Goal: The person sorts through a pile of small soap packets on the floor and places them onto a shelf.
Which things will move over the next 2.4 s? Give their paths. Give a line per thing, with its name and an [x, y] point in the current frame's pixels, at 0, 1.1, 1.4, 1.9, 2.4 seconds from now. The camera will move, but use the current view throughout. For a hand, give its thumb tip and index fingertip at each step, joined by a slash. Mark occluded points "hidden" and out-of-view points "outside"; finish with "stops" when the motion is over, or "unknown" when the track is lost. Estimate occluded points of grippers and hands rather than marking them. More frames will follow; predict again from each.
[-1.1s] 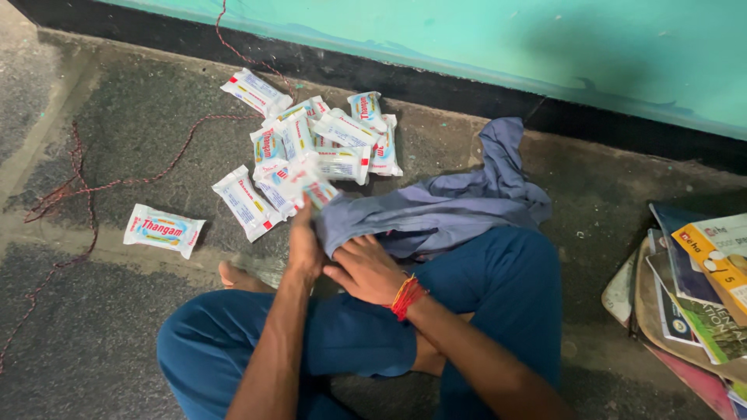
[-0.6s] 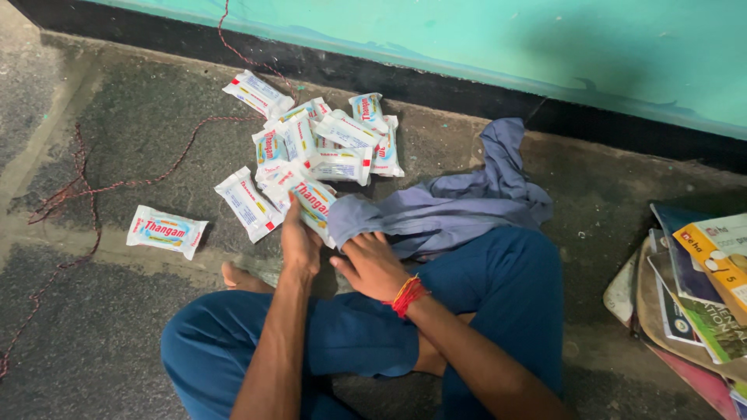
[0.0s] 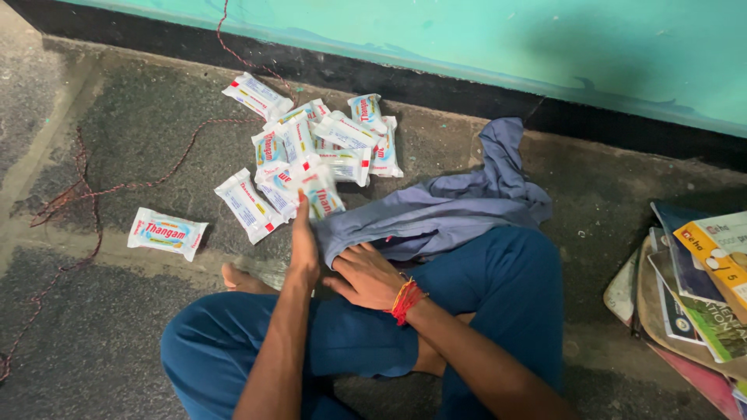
white Thangam soap packet: [320, 194] [320, 203] [314, 194] [344, 210] [296, 201]
left hand: [301, 197]/[325, 193] [306, 200]/[317, 192] [309, 197]/[307, 192] [339, 211]/[333, 200] [303, 198]/[293, 197]
right hand: [328, 284]/[339, 270] [337, 264]/[338, 232] [340, 262]/[338, 234] [349, 244]/[351, 221] [333, 268]/[347, 256]

